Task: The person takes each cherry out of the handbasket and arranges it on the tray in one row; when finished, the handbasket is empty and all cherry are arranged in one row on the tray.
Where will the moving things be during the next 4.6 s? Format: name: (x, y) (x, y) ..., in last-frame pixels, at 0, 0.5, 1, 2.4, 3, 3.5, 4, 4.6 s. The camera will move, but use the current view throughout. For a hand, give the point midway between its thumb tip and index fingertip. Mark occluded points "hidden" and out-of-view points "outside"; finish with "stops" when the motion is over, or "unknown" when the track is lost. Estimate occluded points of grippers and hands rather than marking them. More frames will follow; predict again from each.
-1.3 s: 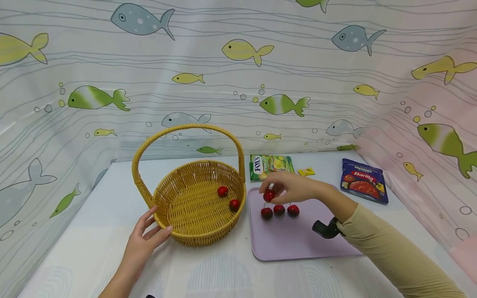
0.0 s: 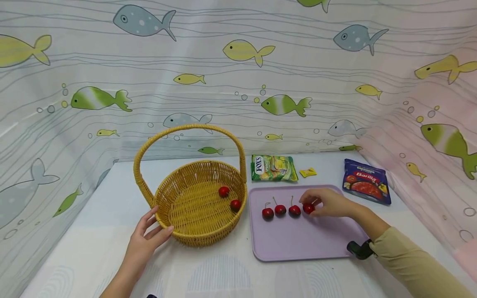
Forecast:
dark red cherry: (224, 191) (224, 191) (224, 191) (224, 191) (224, 191) (224, 191) (218, 194) (212, 204)
right hand: (301, 210) (302, 213) (302, 211) (228, 187) (203, 189) (203, 187) (209, 195) (206, 203)

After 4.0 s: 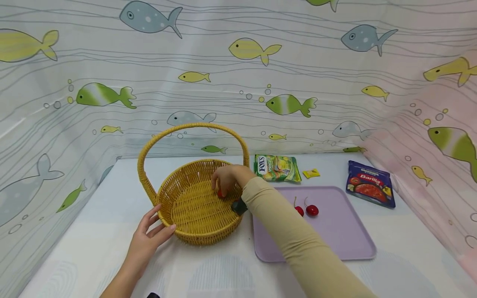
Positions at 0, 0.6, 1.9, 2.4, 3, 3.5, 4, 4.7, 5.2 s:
dark red cherry: (221, 194) (215, 203) (207, 199) (226, 199) (276, 205) (304, 208) (323, 208) stops
right hand: (212, 194) (209, 202) (201, 204) (219, 204) (270, 213) (297, 214) (315, 214) (320, 213) (320, 212)

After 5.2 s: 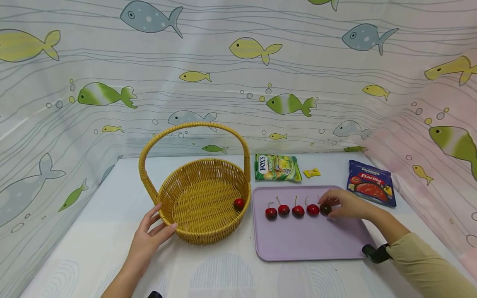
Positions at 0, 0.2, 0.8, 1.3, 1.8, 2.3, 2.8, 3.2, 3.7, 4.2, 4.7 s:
red cherry: (239, 204) (239, 204) (239, 204) (239, 204) (239, 204) (239, 204) (239, 204) (239, 204) (239, 204) (239, 204) (220, 211)
right hand: (320, 211) (322, 207) (303, 194) (269, 188) (233, 183) (206, 176) (197, 182) (195, 177) (192, 186) (191, 195) (215, 213)

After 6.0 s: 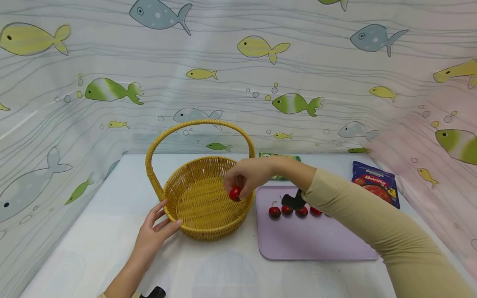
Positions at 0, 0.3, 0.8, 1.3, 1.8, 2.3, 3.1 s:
red cherry: (236, 194) (258, 203) (298, 208) (332, 212) (347, 211) (342, 208) (342, 207)
right hand: (231, 197) (253, 207) (291, 211) (327, 215) (343, 213) (339, 209) (358, 188)

